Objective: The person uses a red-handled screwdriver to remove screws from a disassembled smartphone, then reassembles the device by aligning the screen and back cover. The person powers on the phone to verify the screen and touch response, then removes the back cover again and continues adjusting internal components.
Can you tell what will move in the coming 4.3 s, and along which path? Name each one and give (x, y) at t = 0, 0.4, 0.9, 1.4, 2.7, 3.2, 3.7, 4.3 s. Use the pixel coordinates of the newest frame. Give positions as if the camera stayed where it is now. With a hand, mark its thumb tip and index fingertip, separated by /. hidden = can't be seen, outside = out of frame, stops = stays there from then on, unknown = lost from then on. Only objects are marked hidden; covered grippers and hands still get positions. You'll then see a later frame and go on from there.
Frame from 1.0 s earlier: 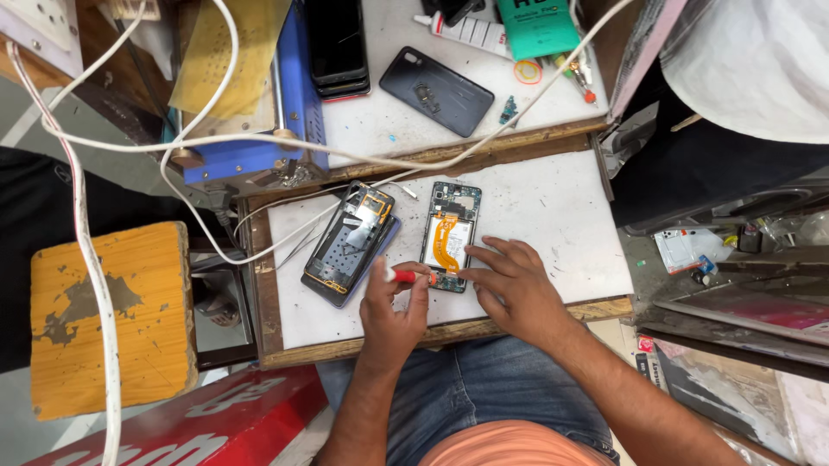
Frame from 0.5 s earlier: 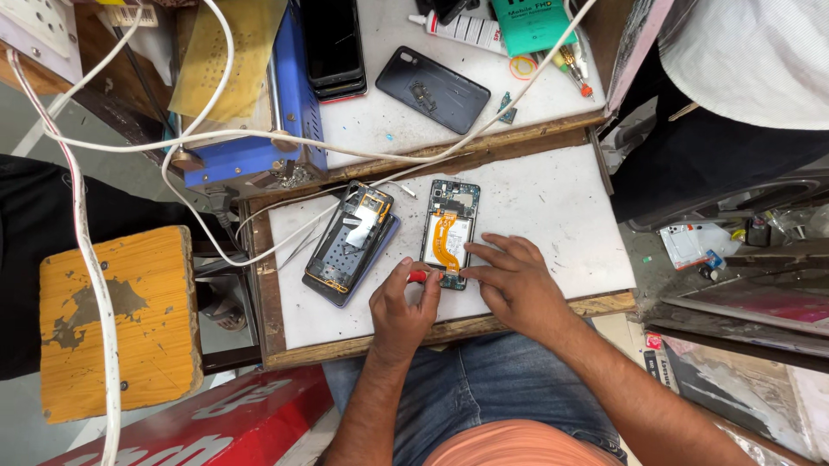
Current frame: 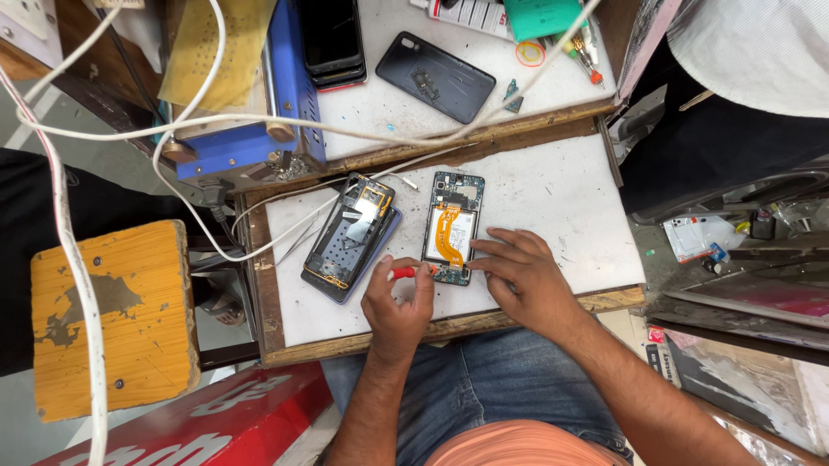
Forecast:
left hand: (425, 265)/(391, 258) (419, 263)/(383, 251) (419, 262)/(382, 248) (418, 260)/(381, 245) (426, 261)/(392, 245) (422, 262)/(383, 243) stops
right hand: (491, 278)/(472, 266) (484, 277)/(472, 268) (473, 279)/(466, 266) (469, 279)/(462, 268) (470, 272)/(461, 273) (479, 275)/(469, 263) (481, 273)/(472, 264) (466, 233)/(465, 223)

